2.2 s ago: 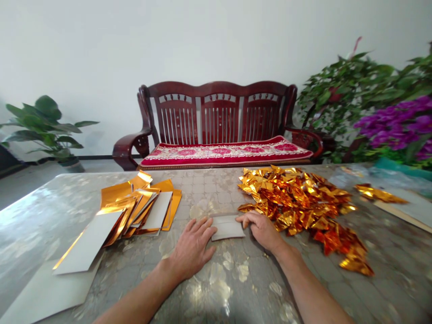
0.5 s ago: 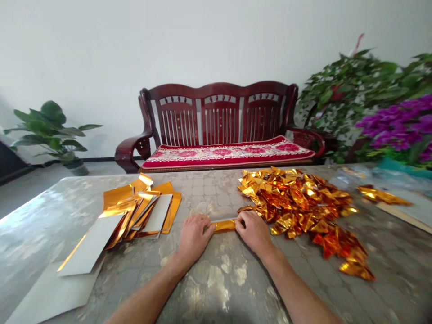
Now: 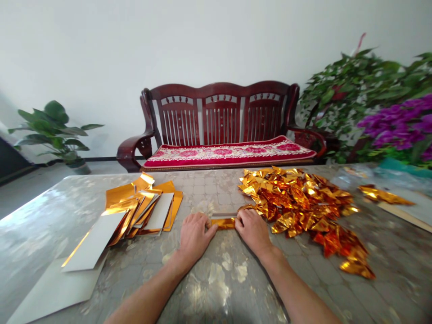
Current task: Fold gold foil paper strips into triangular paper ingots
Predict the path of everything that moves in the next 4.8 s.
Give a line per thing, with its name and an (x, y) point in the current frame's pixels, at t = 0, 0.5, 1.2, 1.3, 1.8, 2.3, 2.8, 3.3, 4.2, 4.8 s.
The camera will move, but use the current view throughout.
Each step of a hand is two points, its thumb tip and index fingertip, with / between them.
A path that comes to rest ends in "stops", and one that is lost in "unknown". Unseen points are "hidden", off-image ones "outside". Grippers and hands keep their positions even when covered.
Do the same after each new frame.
gold foil paper sheet with white backing: (223, 221) (223, 221) (215, 220) (214, 223) (212, 223) (215, 224) (216, 227) (218, 230) (217, 211) (216, 207)
left hand: (214, 223)/(209, 230) (213, 224)/(209, 220) (201, 212)/(202, 215) (198, 209)/(199, 212) (199, 208)/(200, 214) (201, 210)/(201, 217) (203, 211)/(202, 218) (204, 212)/(202, 221) (213, 228)/(212, 223) (201, 220)/(200, 206)
right hand: (241, 217)/(239, 222) (240, 217)/(239, 222) (237, 225)/(232, 228) (237, 226)/(232, 229) (239, 227)/(233, 230) (239, 228)/(235, 232) (245, 230)/(236, 231) (242, 225)/(235, 225) (238, 231)/(221, 225) (226, 230)/(217, 213)

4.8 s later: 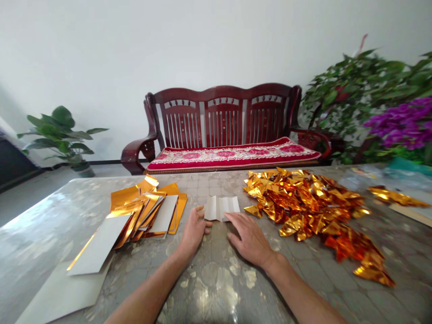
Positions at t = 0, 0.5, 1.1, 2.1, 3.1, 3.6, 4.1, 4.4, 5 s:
gold foil paper sheet with white backing: (221, 209) (225, 209) (225, 219) stops
left hand: (207, 223)/(204, 209) (215, 234)/(225, 223) (212, 224)/(220, 212) (224, 246)/(218, 226) (219, 226)/(217, 231) (220, 222)/(217, 228) (220, 225)/(219, 227) (220, 231)/(219, 234) (218, 232)/(217, 234)
right hand: (232, 233)/(223, 215) (226, 241)/(225, 215) (239, 237)/(231, 237) (241, 244)/(230, 232) (233, 222)/(232, 224) (235, 220)/(235, 225) (235, 221)/(235, 225) (236, 233)/(237, 234) (237, 229)/(242, 234)

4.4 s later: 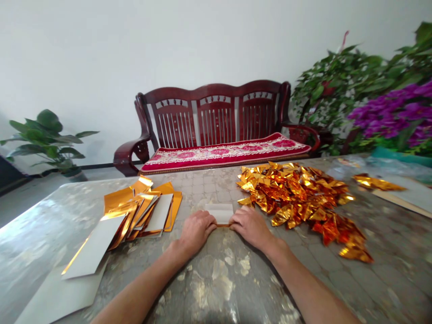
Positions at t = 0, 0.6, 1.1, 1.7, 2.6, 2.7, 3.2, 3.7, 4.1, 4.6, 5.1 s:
gold foil paper sheet with white backing: (221, 215) (220, 217) (220, 218) (219, 218) (219, 218) (220, 217) (219, 216) (219, 218) (221, 222) (218, 224) (220, 226)
left hand: (215, 225)/(214, 228) (213, 226)/(212, 228) (212, 223)/(208, 229) (210, 222)/(203, 227) (209, 223)/(204, 221) (209, 223)/(210, 218) (215, 239)/(221, 231) (204, 243)/(212, 229) (200, 225)/(211, 217) (193, 211)/(208, 205) (206, 241)/(216, 229)
right hand: (230, 226)/(231, 227) (232, 222)/(236, 227) (233, 222)/(237, 227) (234, 221)/(237, 226) (234, 223)/(240, 225) (234, 223)/(239, 224) (227, 227)/(224, 229) (235, 225)/(232, 232) (227, 239)/(225, 250) (231, 226)/(225, 229) (229, 225)/(222, 224)

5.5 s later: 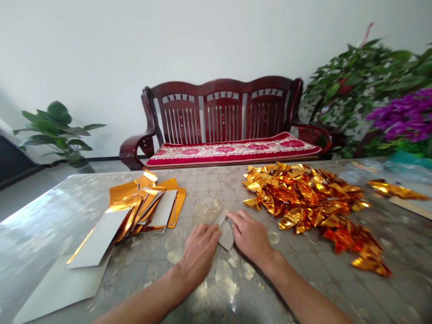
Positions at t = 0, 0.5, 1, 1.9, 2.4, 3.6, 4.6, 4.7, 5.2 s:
gold foil paper sheet with white backing: (225, 229) (219, 234) (216, 232) (215, 224) (216, 226) (216, 227) (218, 228) (216, 228) (218, 224)
left hand: (216, 241)/(222, 235) (205, 235)/(209, 237) (190, 237)/(205, 232) (202, 230)/(204, 234) (203, 227)/(200, 233) (201, 228)/(199, 230) (215, 256)/(222, 234) (213, 257)/(220, 236) (211, 245)/(219, 235)
right hand: (236, 223)/(225, 215) (233, 225)/(225, 228) (239, 236)/(224, 230) (230, 227)/(226, 225) (231, 227)/(230, 231) (229, 225)/(228, 222) (222, 227)/(227, 225) (225, 227)/(228, 226) (226, 232)/(227, 231)

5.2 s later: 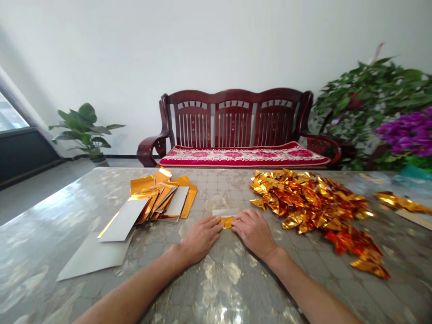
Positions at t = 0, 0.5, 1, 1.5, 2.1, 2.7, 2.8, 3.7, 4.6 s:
left hand: (220, 235)/(227, 227) (219, 225)/(220, 227) (224, 223)/(223, 226) (216, 222)/(217, 226) (207, 219)/(214, 220) (207, 219)/(214, 220) (207, 219)/(214, 220) (211, 219)/(213, 220) (214, 224)/(214, 226)
right hand: (233, 225)/(234, 225) (236, 220)/(236, 224) (229, 223)/(231, 223) (226, 221)/(225, 222) (223, 216)/(225, 222) (224, 213)/(226, 220) (224, 213)/(226, 220) (224, 214)/(227, 219) (226, 219)/(227, 224)

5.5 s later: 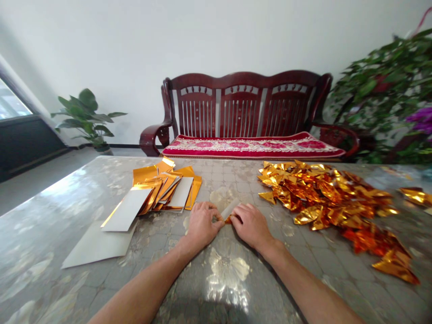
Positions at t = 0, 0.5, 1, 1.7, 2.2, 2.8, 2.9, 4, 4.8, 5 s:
gold foil paper sheet with white backing: (228, 212) (228, 213) (228, 213) (229, 215) (233, 219) (238, 216) (238, 217) (241, 224) stops
left hand: (222, 221)/(222, 222) (223, 220)/(221, 222) (221, 218)/(220, 221) (225, 222)/(229, 222) (231, 229)/(236, 228) (235, 234)/(233, 234) (237, 232)/(233, 234) (242, 237)/(243, 226) (242, 234)/(242, 223) (241, 234)/(243, 222)
right hand: (233, 215)/(235, 221) (235, 216)/(236, 221) (236, 215)/(237, 220) (235, 216)/(236, 218) (237, 214)/(236, 216) (249, 205)/(246, 205) (248, 206)/(246, 206) (244, 213)/(246, 213) (246, 214)/(243, 217) (246, 215)/(242, 217)

